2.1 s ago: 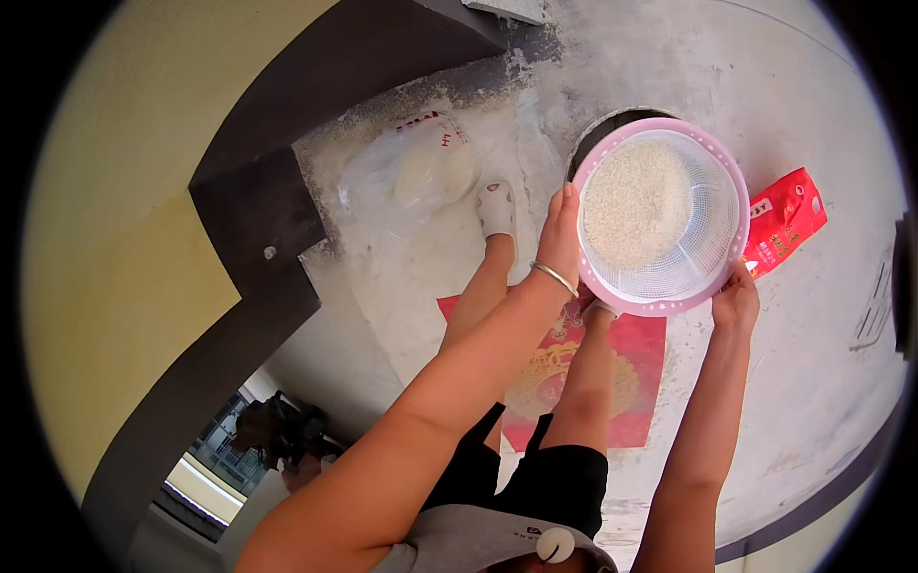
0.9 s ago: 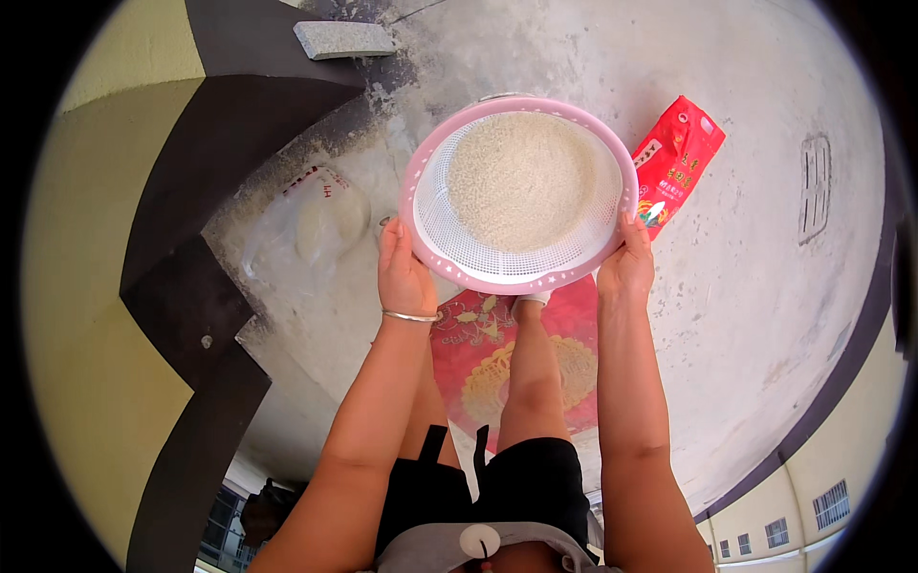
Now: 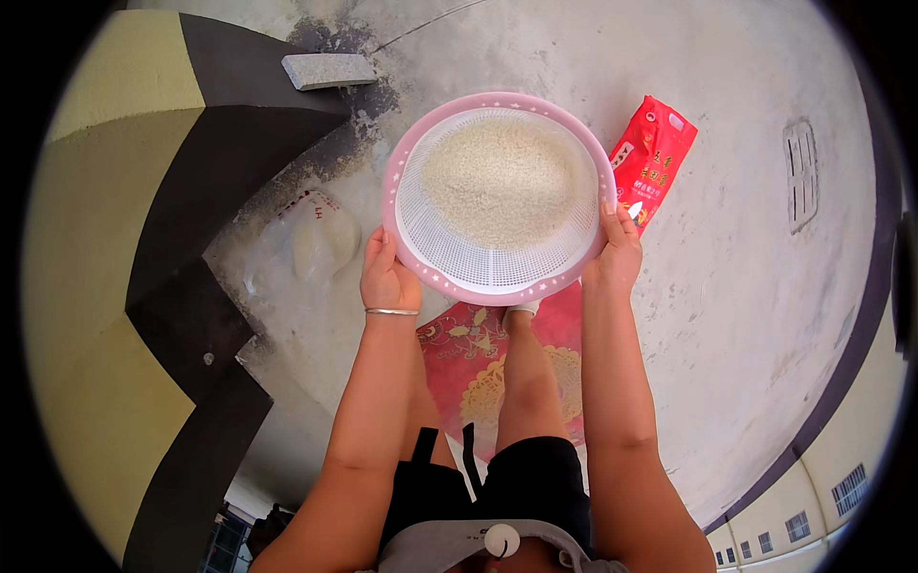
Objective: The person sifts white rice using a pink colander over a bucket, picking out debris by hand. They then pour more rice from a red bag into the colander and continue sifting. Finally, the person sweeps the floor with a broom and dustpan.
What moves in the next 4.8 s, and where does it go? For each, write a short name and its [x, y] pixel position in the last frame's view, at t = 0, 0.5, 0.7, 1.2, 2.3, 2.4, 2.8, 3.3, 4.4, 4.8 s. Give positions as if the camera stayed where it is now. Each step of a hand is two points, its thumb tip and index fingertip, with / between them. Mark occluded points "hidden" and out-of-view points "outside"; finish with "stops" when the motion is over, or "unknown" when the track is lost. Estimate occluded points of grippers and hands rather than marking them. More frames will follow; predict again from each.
pink and white colander: [499, 199] [497, 225] [490, 243] [483, 251] [451, 252] [451, 252] [457, 256] [453, 259] [414, 265] [407, 263]
left hand: [385, 234]/[387, 220] [395, 268]/[393, 253] [430, 308]/[428, 280] [441, 334]/[433, 293] [418, 334]/[409, 297] [418, 334]/[408, 297] [419, 339]/[409, 297] [415, 339]/[405, 302] [389, 345]/[384, 316] [389, 346]/[383, 320]
right hand: [609, 204]/[606, 201] [606, 207]/[603, 201] [599, 214]/[599, 200] [513, 230]/[503, 215] [497, 242]/[487, 217] [496, 240]/[487, 218] [488, 240]/[487, 224] [516, 249]/[507, 239] [517, 185]/[545, 173] [481, 213]/[488, 192]

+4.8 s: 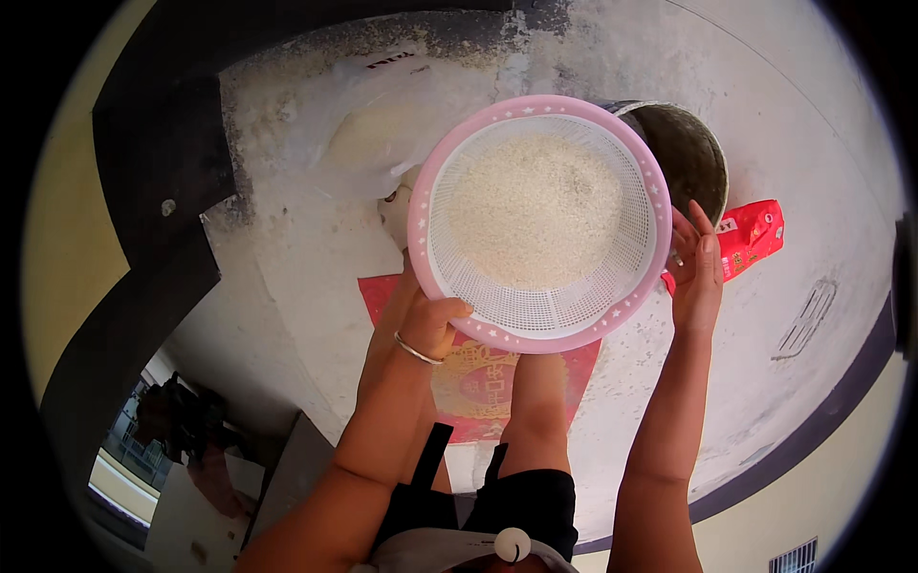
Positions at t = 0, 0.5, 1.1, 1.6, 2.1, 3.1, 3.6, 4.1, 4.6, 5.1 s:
pink and white colander: [538, 223] [460, 189] [339, 171] [316, 147] [294, 145] [295, 174] [407, 233] [501, 215] [511, 215] [511, 215]
red rice bag: [743, 241] [743, 241] [743, 241] [743, 241] [743, 241] [743, 241] [743, 241] [743, 241] [730, 257] [715, 253]
translucent plastic bag with red lettering: [366, 129] [366, 129] [354, 114] [357, 104] [343, 109] [364, 121] stops
left hand: [459, 313]/[464, 274] [318, 174]/[277, 166] [319, 220]/[307, 188] [293, 182]/[278, 139] [290, 187]/[281, 176] [291, 213]/[276, 209] [382, 302]/[382, 295] [432, 245]/[432, 241] [384, 275]/[392, 257] [331, 320]/[332, 311]
right hand: [683, 237]/[678, 212] [537, 228]/[538, 207] [410, 178]/[416, 184] [375, 123]/[395, 137] [341, 163]/[364, 142] [356, 199]/[378, 175] [475, 312]/[485, 278] [624, 342]/[633, 331] [746, 247]/[765, 235] [752, 230]/[770, 222]

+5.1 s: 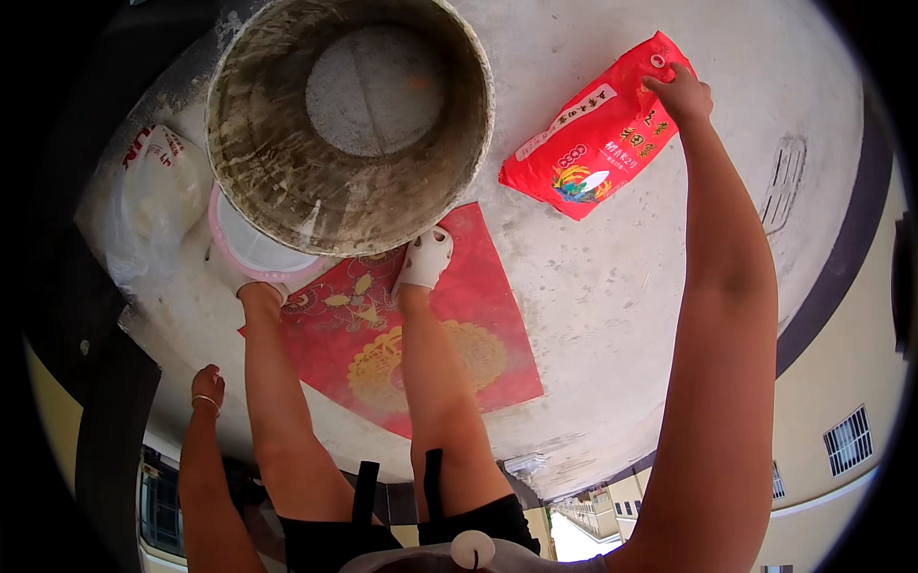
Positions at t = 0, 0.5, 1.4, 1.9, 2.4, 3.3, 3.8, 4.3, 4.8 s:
red rice bag: [597, 136] [603, 138] [593, 276] [584, 315] [423, 434] [225, 330] [207, 340] [193, 341] [185, 340]
left hand: [218, 376]/[217, 367] [214, 395]/[214, 390] [381, 293]/[379, 278] [352, 327]/[350, 317] [292, 285]/[299, 280] [157, 413]/[153, 415] [158, 441]/[154, 443] [159, 454]/[153, 459] [178, 479]/[171, 482]
right hand: [649, 85]/[678, 67] [653, 53]/[682, 46] [577, 399]/[600, 384] [551, 354]/[567, 374] [427, 571]/[432, 553] [289, 363]/[290, 346] [296, 277]/[299, 271] [301, 258]/[306, 247] [327, 265]/[329, 258]

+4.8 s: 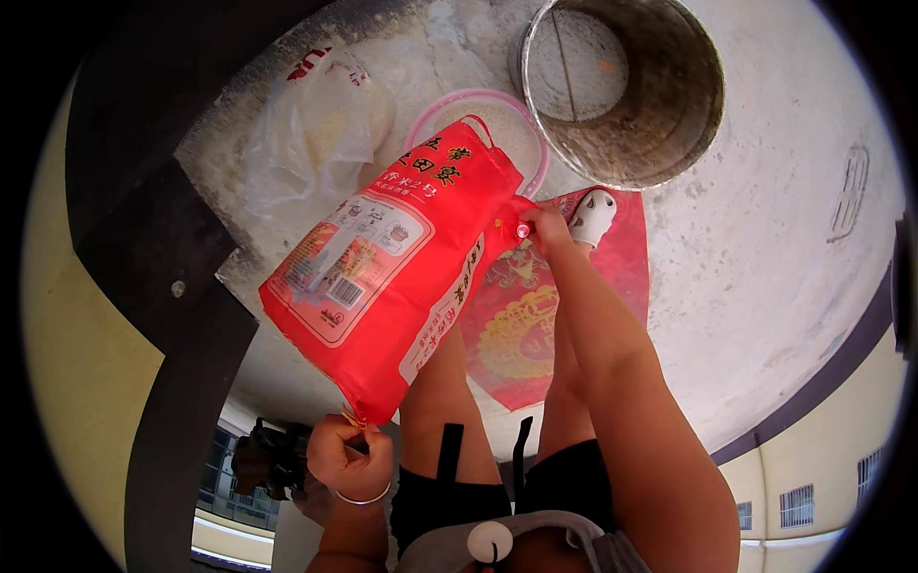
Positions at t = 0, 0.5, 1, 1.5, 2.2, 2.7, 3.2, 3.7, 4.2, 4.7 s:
red rice bag: [394, 261] [392, 263] [436, 275] [424, 276] [236, 69] [586, 71] [570, 97] outside hidden [597, 41]
left hand: [367, 428]/[358, 432] [365, 431]/[358, 435] [422, 438]/[413, 443] [392, 447]/[380, 450] [117, 392]/[117, 325] [53, 177]/[149, 141] [246, 90]/[329, 83] [125, 292]/[88, 108] unknown
right hand: [522, 212]/[522, 206] [525, 217]/[523, 212] [527, 190]/[513, 190] [509, 186]/[496, 181] [603, 223]/[609, 155] [650, 264]/[649, 243] [677, 241]/[683, 225] [657, 195]/[671, 166] [869, 309]/[873, 264] [794, 292]/[784, 243]

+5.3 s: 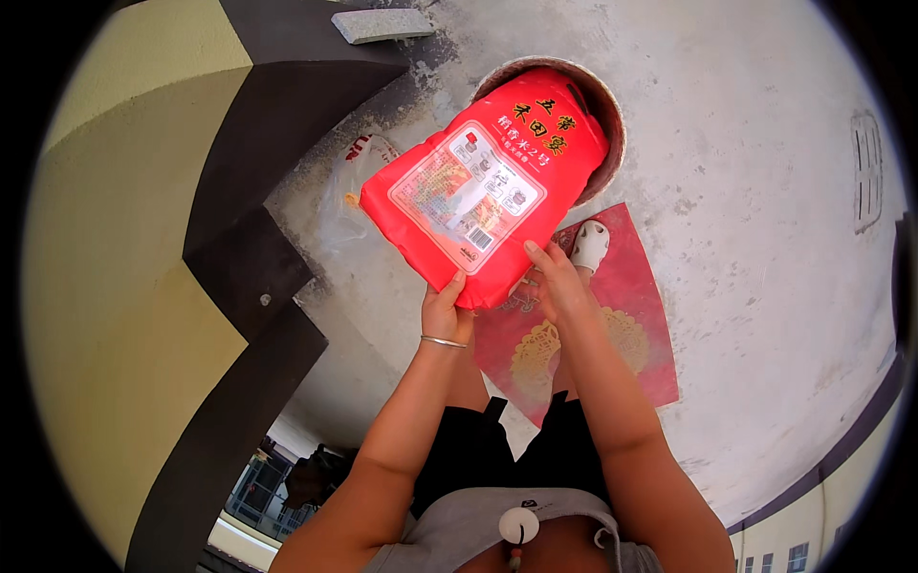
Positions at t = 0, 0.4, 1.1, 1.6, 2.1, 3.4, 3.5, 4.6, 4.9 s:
red rice bag: [485, 186] [490, 193] [501, 198] [497, 203] [492, 171] [470, 161] [467, 165] [405, 192] [387, 207]
left hand: [459, 271]/[455, 253] [471, 281]/[468, 261] [399, 242]/[396, 217] [400, 249]/[400, 219] [427, 190]/[432, 164] [402, 242]/[417, 235] [402, 245]/[418, 238] [342, 299]/[357, 297] [356, 312]/[369, 306]
right hand: [530, 244]/[529, 243] [519, 255]/[527, 234] [534, 255]/[541, 230] [564, 244]/[565, 232] [687, 177]/[676, 145] [567, 225]/[553, 221] [561, 226]/[547, 223] [517, 188]/[517, 187] [470, 182]/[465, 183]

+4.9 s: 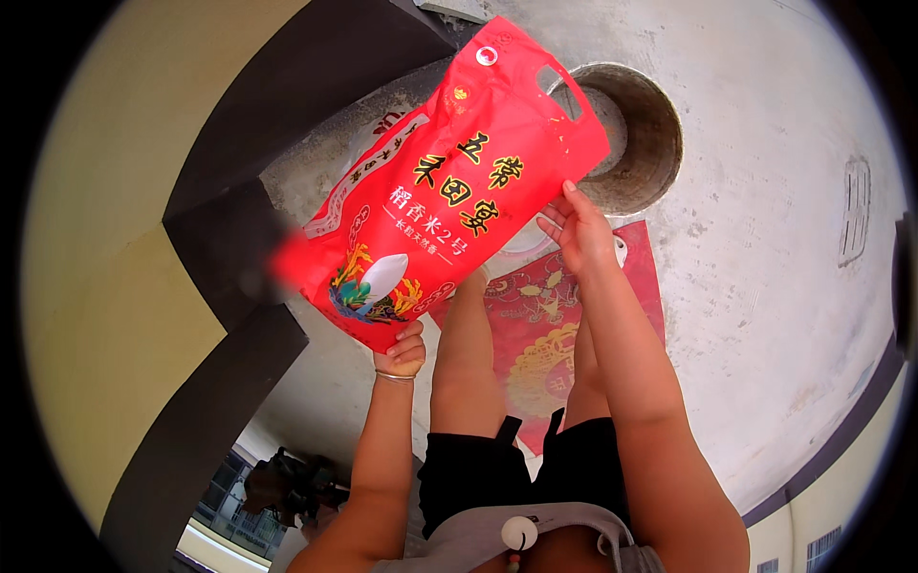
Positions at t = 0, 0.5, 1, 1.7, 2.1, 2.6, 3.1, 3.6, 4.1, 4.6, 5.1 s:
pink and white colander: [525, 239] [525, 239] [525, 239] [534, 202] [543, 211] [523, 217] [629, 186] [675, 172] [636, 149] [640, 145] [665, 158]
red rice bag: [438, 193] [413, 213] [329, 239] [321, 225] stops
left hand: [388, 312]/[409, 307] [421, 324]/[443, 304] [378, 317]/[387, 301] [487, 209]/[484, 212] [504, 241]/[492, 239] [479, 260]/[477, 257] [571, 234]/[563, 218] [626, 194]/[616, 179] [597, 164]/[589, 154] [599, 168]/[591, 155] [599, 171]/[591, 158]
right hand: [568, 182]/[555, 183] [498, 169]/[488, 173] [545, 221]/[540, 225] [577, 203]/[587, 198] [568, 219]/[569, 218] [579, 259]/[578, 254] [689, 200]/[688, 190] [723, 186]/[726, 181] [696, 180]/[699, 173] [700, 185]/[705, 176] [702, 188]/[706, 178]

